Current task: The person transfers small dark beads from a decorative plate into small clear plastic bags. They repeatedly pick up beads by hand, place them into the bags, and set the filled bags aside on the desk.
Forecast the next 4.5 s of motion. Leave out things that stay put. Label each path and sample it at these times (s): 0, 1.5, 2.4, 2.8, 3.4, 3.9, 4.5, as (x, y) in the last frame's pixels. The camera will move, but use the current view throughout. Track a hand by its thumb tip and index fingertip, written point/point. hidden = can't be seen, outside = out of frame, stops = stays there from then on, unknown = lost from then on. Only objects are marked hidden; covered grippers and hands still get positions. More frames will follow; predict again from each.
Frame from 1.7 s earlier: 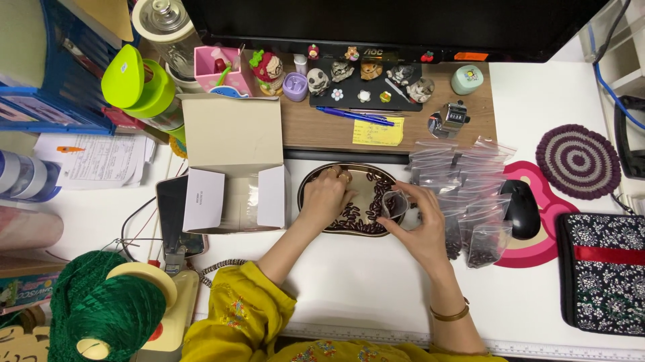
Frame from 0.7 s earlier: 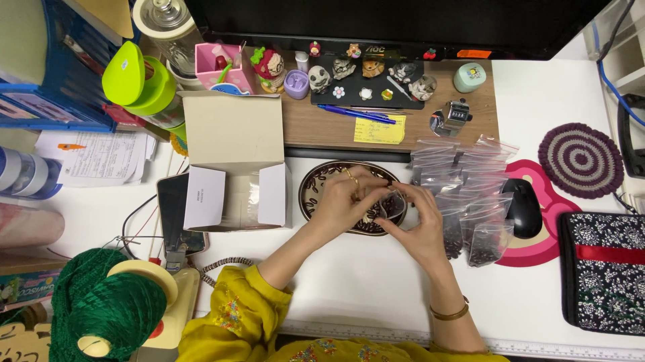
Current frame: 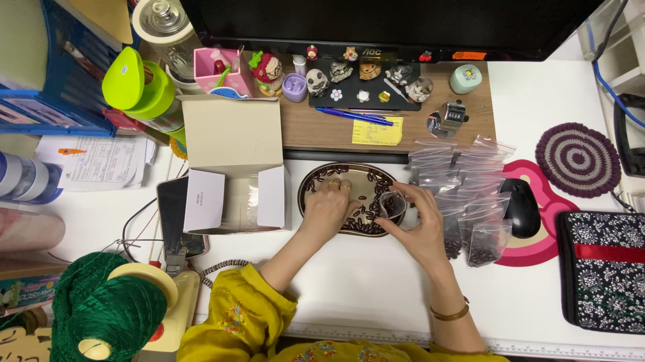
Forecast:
small clear zip bag: (393, 207) (480, 250) (456, 247) (444, 246) (435, 244) (450, 252) (450, 252)
small clear zip bag: hidden hidden hidden hidden (222, 184) (347, 194) (356, 206)
left hand: (357, 204)/(344, 188) (381, 159)/(376, 147) (245, 199)/(241, 173) (241, 206)/(240, 200) (205, 181)/(201, 164) (344, 210)/(343, 202) (367, 227)/(363, 218)
right hand: (377, 217)/(394, 183) (454, 249)/(494, 237) (438, 232)/(473, 221) (431, 233)/(454, 219) (415, 236)/(429, 222) (368, 221)/(362, 224) (366, 220)/(366, 223)

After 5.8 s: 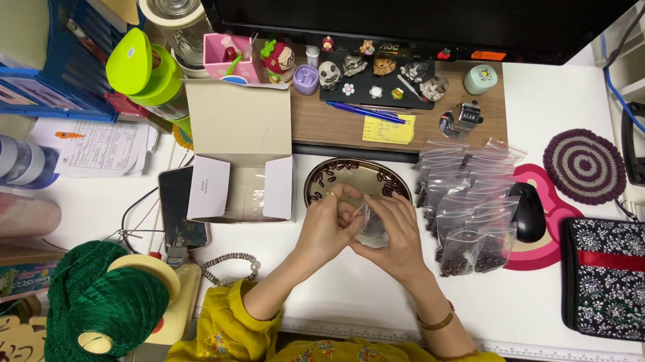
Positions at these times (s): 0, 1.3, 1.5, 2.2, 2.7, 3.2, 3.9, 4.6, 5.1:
small clear zip bag: (371, 221) (419, 210) (411, 213) (401, 211) (401, 211) (411, 208) (400, 209) (405, 209) (400, 210)
left hand: (360, 225)/(357, 199) (359, 204)/(354, 193) (355, 201)/(351, 187) (376, 189)/(375, 187) (369, 188)/(364, 189) (386, 219)/(378, 189) (377, 191)/(378, 185) (368, 205)/(352, 185) (346, 194)/(343, 202)
right hand: (348, 234)/(367, 196) (399, 215)/(418, 191) (392, 219)/(413, 192) (381, 217)/(403, 189) (380, 218)/(404, 189) (388, 214)/(414, 186) (380, 217)/(404, 189) (385, 215)/(410, 188) (382, 218)/(404, 189)

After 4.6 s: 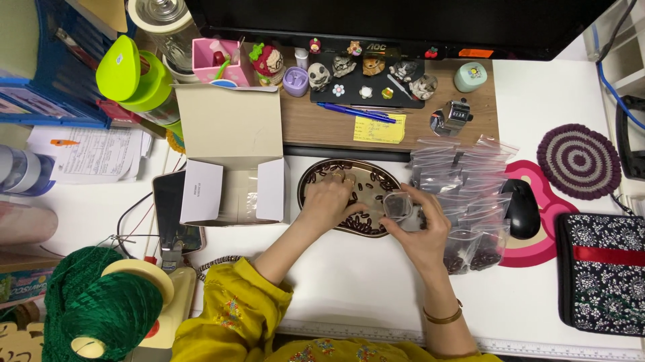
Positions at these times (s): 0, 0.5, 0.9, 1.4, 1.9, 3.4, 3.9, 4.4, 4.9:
left hand: (364, 206)/(348, 186) (342, 195)/(339, 203) (377, 183)/(370, 183) (355, 185)/(358, 186) (389, 196)/(393, 191) (371, 183)/(365, 184) (369, 188)/(368, 190) (393, 192)/(395, 186) (386, 214)/(382, 207)

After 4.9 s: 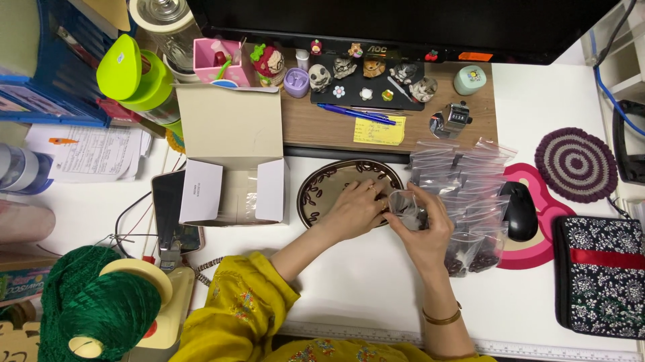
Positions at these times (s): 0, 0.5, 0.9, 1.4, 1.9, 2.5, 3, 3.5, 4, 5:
small clear zip bag: (406, 207) (398, 210) (390, 214) stops
left hand: (386, 213)/(382, 206) (344, 208)/(343, 205) (383, 201)/(382, 196) (349, 210)/(339, 194) (375, 201)/(373, 196) (339, 197)/(335, 191) (391, 201)/(379, 196) (353, 184)/(349, 182) (391, 198)/(379, 188) (359, 184)/(359, 185)
right hand: (382, 212)/(409, 185) (376, 215)/(398, 187) (370, 221)/(391, 191) stops

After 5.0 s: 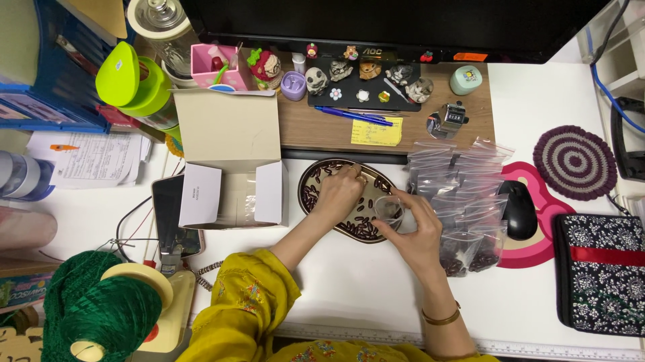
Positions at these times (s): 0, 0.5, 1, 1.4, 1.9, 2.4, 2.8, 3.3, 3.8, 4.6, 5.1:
left hand: (359, 184)/(359, 185) (375, 186)/(377, 181) (353, 195)/(352, 197) (386, 202)/(387, 194) (362, 202)/(363, 206) (377, 196)/(373, 191) (343, 199)/(325, 190) (337, 191)/(316, 190) (344, 189)/(339, 190) (340, 189)/(340, 191) (376, 186)/(368, 196)

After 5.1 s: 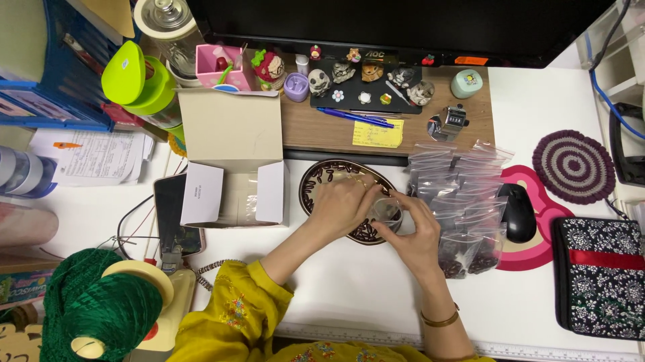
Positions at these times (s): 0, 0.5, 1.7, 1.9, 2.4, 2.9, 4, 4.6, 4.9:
left hand: (376, 186)/(368, 196) (339, 192)/(337, 192) (349, 180)/(346, 177) (348, 178)/(347, 177) (339, 187)/(334, 184) (334, 202)/(333, 196) (343, 200)/(339, 194) (380, 198)/(372, 197) (354, 180)/(353, 180)

